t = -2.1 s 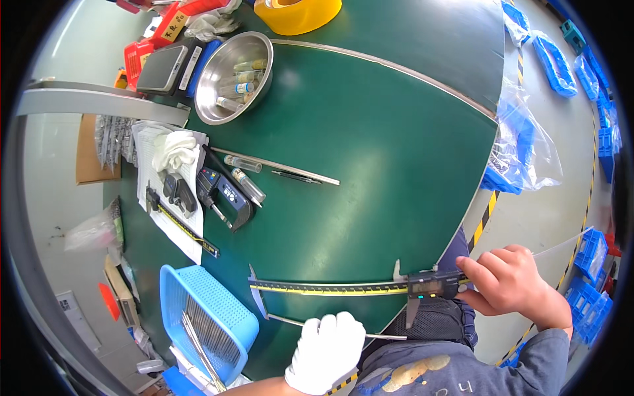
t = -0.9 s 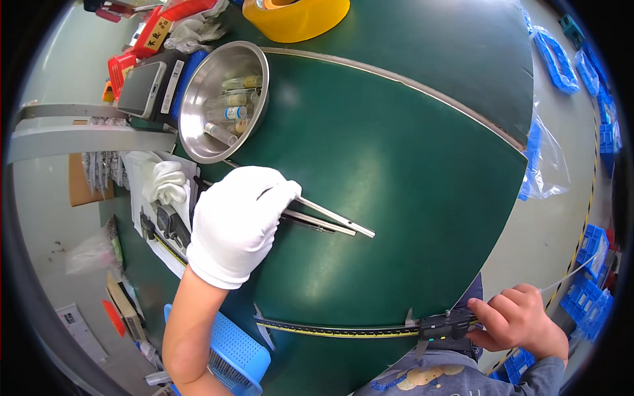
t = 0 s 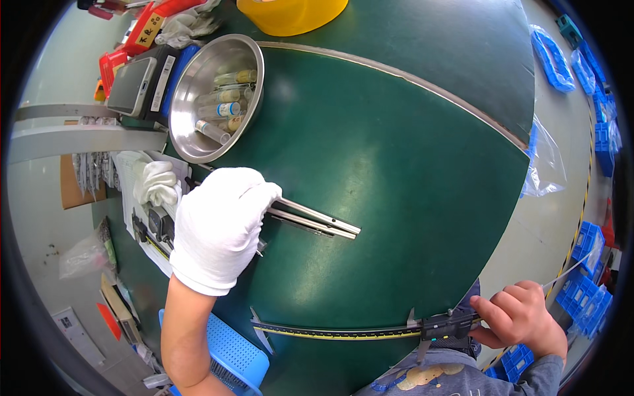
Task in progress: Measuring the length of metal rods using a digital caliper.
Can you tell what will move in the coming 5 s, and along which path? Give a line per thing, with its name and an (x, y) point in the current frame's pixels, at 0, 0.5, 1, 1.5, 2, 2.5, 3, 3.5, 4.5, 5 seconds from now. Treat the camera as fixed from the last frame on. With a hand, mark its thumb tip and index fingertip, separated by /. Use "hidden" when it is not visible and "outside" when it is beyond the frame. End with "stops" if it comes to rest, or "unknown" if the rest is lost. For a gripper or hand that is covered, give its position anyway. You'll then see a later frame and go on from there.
long digital caliper: (376, 334) (373, 331) (380, 319) (380, 267) (382, 263) (379, 272) (391, 264) (397, 269) (389, 282) (388, 295)
thin metal rod: (277, 198) (274, 198) (276, 169) (226, 317) (213, 378) (200, 371) stops
thin metal rod: hidden hidden hidden hidden hidden hidden (336, 392) (353, 330) (345, 336) (346, 343)
left hand: (257, 206)/(273, 191) (256, 202)/(271, 189) (272, 168)/(275, 166) (165, 374)/(163, 372) (206, 383)/(208, 377) (210, 321)/(212, 314) outside (395, 339)/(389, 344) (379, 341)/(385, 343) (379, 346)/(387, 344)
right hand: (470, 325)/(479, 299) (468, 324)/(475, 297) (467, 316)/(476, 292) (477, 285)/(485, 269) (480, 292)/(489, 277) (474, 301)/(484, 286) (482, 297)/(492, 281) (483, 303)/(492, 289) (476, 313)/(483, 299) (466, 320)/(479, 304)

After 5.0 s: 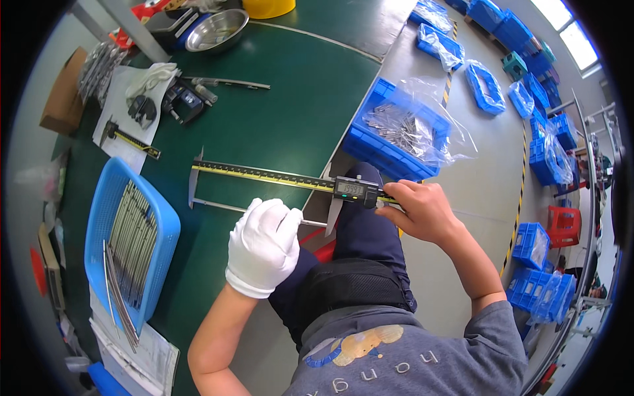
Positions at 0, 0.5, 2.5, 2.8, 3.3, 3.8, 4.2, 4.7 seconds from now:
long digital caliper: (297, 181) (301, 168) (302, 168) (304, 170) (302, 173) (294, 186) (296, 186) (301, 173)
thin metal rod: (258, 213) (269, 220) hidden hidden hidden hidden hidden hidden
thin metal rod: hidden hidden (270, 211) (262, 211) (265, 213) (256, 220) (259, 218) (201, 279)
left hand: (292, 230)/(297, 214) (317, 255)/(311, 245) (303, 231)/(303, 219) (301, 224)/(296, 219) (301, 227)/(299, 220) (282, 234)/(292, 221) (292, 228)/(300, 214) (253, 328)/(246, 322)
right hand: (380, 212)/(387, 195) (389, 202)/(391, 185) (389, 202)/(391, 183) (391, 204)/(394, 187) (394, 208)/(396, 192) (371, 218)/(393, 204) (371, 215)/(392, 202) (390, 207)/(392, 190)

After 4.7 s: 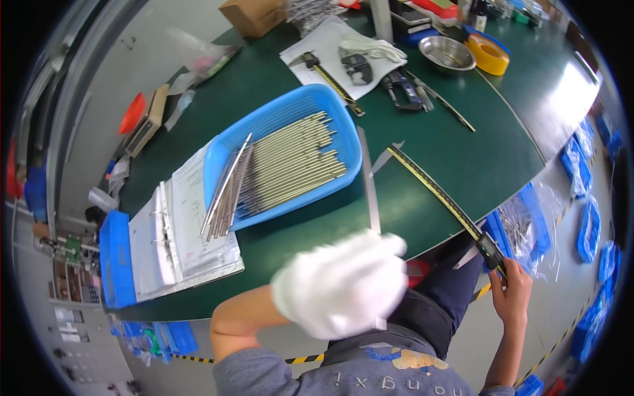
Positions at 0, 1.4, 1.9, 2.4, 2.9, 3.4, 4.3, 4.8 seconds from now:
thin metal rod: hidden hidden (427, 225) (419, 215) stops
left hand: (382, 291)/(386, 282) (300, 150)/(301, 149) (443, 259)/(450, 249) (437, 248)/(440, 244) (438, 246)/(433, 244) (438, 246)/(435, 244) (437, 246)/(436, 245) (429, 244)/(434, 241)

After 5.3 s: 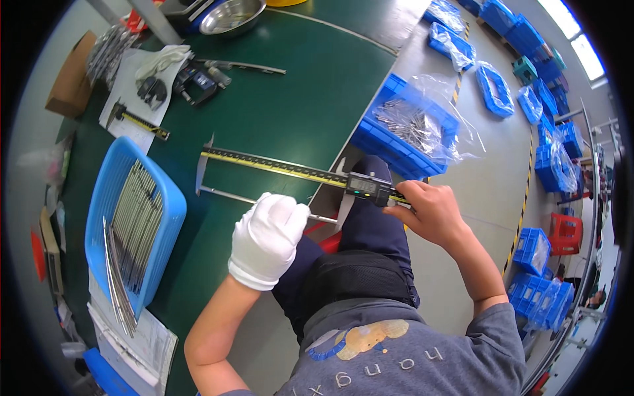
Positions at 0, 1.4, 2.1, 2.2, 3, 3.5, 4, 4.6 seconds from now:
long digital caliper: (307, 173) (315, 155) (311, 157) (309, 158) (311, 160) (305, 161) (310, 161) (312, 163)
thin metal rod: (267, 206) (111, 269) hidden hidden hidden hidden hidden hidden
thin metal rod: hidden hidden hidden hidden hidden hidden (303, 224) (274, 199)
left hand: (292, 221)/(303, 211) (117, 312)/(113, 308) (146, 220)/(147, 220) (145, 227)/(145, 224) (137, 185)/(134, 177) (128, 176)/(127, 175) (351, 260)/(351, 250) (323, 217)/(317, 218)
right hand: (387, 211)/(401, 193) (405, 195)/(407, 178) (401, 197)/(405, 180) (399, 197)/(403, 180) (396, 200)/(403, 183) (392, 200)/(400, 184) (393, 200)/(402, 184) (396, 203)/(404, 185)

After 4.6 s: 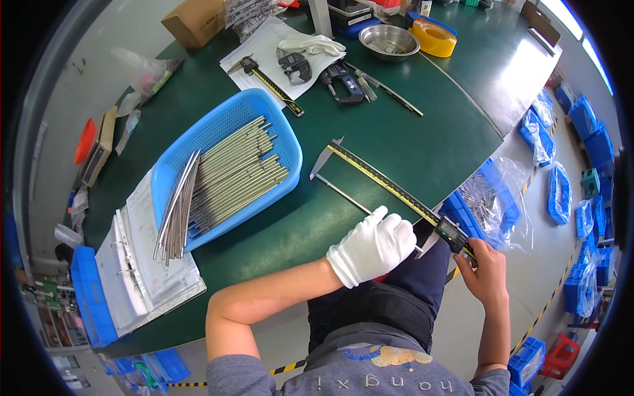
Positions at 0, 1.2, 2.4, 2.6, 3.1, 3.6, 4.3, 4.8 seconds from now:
thin metal rod: (369, 213) (365, 215) (372, 213) (366, 212) (364, 217) (361, 213) (175, 205) (174, 194)
left hand: (402, 245)/(397, 244) (383, 239)/(396, 236) (399, 241)/(400, 237) (387, 237)/(396, 233) (380, 238)/(393, 236) (392, 244)/(400, 237) (160, 231)/(159, 223) (181, 227)/(166, 204)
right hand: (455, 259)/(467, 247) (453, 262)/(466, 249) (461, 268)/(470, 253) (457, 263)/(467, 250) (446, 263)/(464, 259) (446, 260)/(460, 249) (466, 252)/(473, 239) (461, 255)/(471, 241)

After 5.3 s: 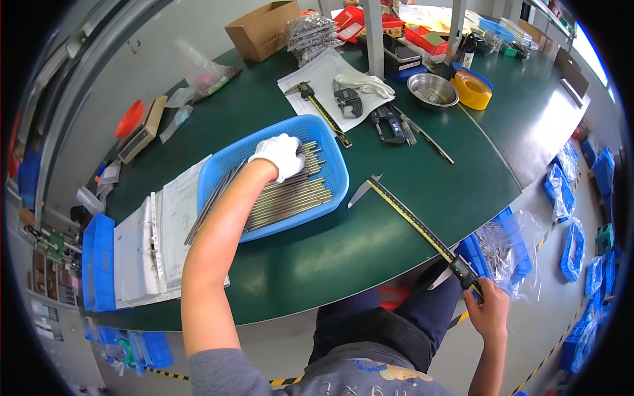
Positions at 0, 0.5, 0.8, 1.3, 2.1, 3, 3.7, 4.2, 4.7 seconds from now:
thin metal rod: hidden hidden hidden hidden hidden (373, 174) (391, 246) stops
bunch of metal rods: (277, 165) (278, 165) (277, 170) (279, 173) (277, 184) hidden (293, 179) stops
left hand: (300, 159)/(296, 151) (305, 163)/(297, 152) (299, 186)/(293, 150) (297, 184)/(294, 171) (298, 170)/(293, 169) (375, 199)/(394, 194) (415, 282)/(422, 275) (412, 281)/(418, 276) (404, 278)/(422, 272)
right hand: (466, 294)/(478, 284) (466, 294)/(478, 285) (461, 293)/(475, 285) (462, 293)/(475, 285) (463, 296)/(476, 286) (461, 295)/(474, 284) (464, 296)/(476, 283) (465, 300)/(476, 287) (457, 302)/(471, 294)

